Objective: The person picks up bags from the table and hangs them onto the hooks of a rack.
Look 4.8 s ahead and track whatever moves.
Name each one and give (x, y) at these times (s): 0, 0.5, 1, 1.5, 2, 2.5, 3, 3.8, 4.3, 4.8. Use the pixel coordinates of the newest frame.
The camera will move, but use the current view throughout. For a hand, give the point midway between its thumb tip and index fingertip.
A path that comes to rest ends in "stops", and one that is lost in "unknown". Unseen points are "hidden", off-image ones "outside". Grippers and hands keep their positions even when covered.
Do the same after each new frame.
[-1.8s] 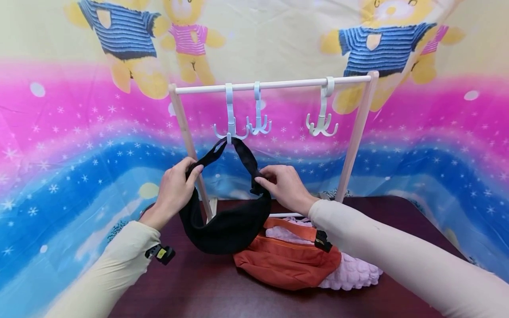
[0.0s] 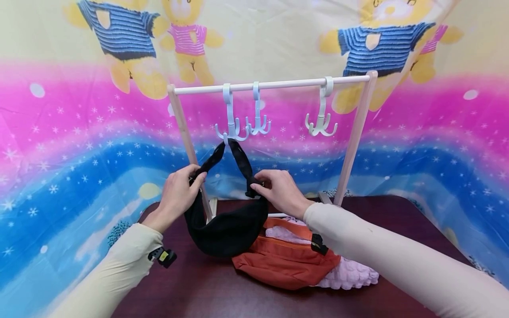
left hand: (208, 174) (207, 172) (205, 169) (205, 168) (203, 168) (201, 168) (201, 169) (202, 174) (210, 179) (217, 184)
right hand: (253, 184) (254, 184) (255, 183) (258, 182) (263, 181) (269, 180) (274, 180) (279, 184) (285, 193) (289, 194)

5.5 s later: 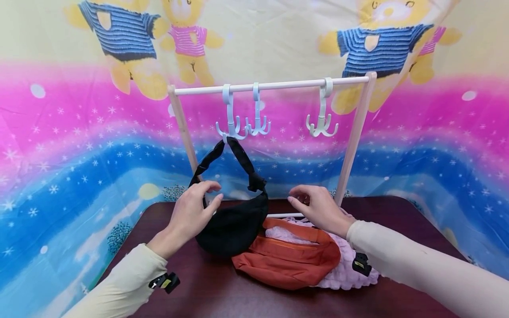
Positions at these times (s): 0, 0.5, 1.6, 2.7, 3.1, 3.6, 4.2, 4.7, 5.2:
black waist bag: (228, 230) (228, 230) (228, 230) (228, 230) (228, 230) (228, 230) (228, 230) (214, 219) (205, 215)
left hand: (224, 193) (230, 199) (239, 215) (251, 231) (258, 235) (270, 245) (268, 246) (252, 236) (245, 229)
right hand: (291, 199) (291, 203) (298, 219) (301, 225) (301, 227) (300, 228) (304, 229) stops

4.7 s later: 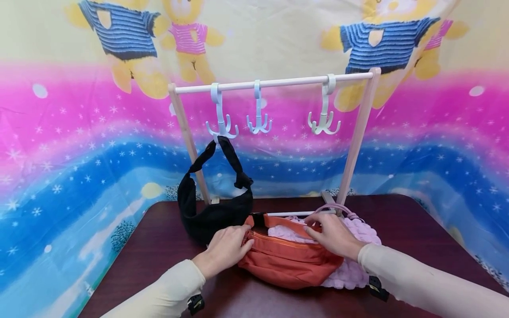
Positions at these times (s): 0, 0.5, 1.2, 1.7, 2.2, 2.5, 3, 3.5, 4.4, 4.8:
left hand: (254, 235) (247, 228) (253, 221) (260, 216) (265, 213) (267, 215) (266, 217) stops
right hand: (307, 227) (310, 225) (314, 226) (314, 226) (316, 228) (316, 230) (317, 231) stops

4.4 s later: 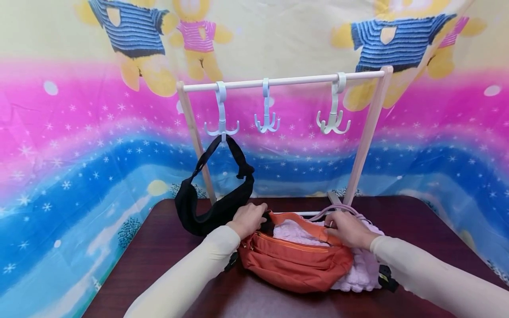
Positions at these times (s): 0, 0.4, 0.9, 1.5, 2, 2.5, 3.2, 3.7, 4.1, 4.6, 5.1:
orange waist bag: (296, 265) (296, 267) (297, 270) (297, 273) (297, 275) stops

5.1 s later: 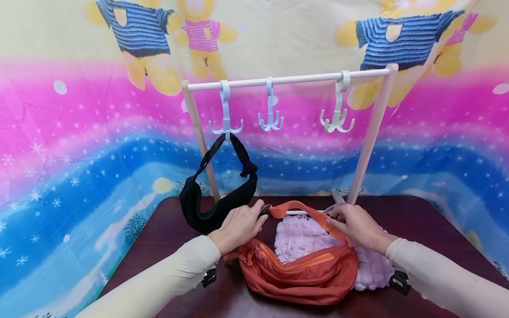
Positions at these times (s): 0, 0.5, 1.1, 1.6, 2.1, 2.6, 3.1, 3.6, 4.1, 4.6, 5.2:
orange waist bag: (298, 276) (297, 278) (296, 277) (296, 276) (295, 272) (294, 270) (293, 269) (291, 266) (290, 262) (289, 257) (287, 250)
left hand: (267, 217) (267, 215) (267, 212) (267, 207) (267, 203) (266, 203) (265, 199) (265, 195) (264, 191) (264, 185) (262, 180)
right hand: (330, 223) (327, 222) (326, 219) (326, 218) (325, 216) (324, 214) (323, 211) (322, 207) (321, 202) (321, 197) (320, 192)

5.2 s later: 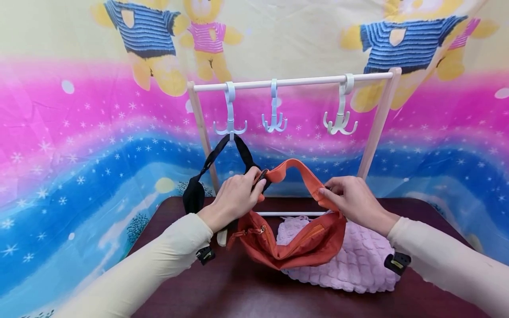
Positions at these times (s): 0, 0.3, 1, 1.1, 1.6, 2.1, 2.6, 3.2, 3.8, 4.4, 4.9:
orange waist bag: (290, 250) (289, 247) (289, 241) (290, 240) (290, 236) (290, 231) (289, 225) (288, 221) (286, 217) stops
left hand: (266, 181) (264, 179) (266, 174) (267, 173) (267, 166) (266, 156) (266, 149) (264, 143) stops
right hand: (323, 193) (323, 192) (321, 184) (321, 183) (322, 175) (323, 163) (323, 157) (321, 151) (319, 145) (316, 145) (313, 148)

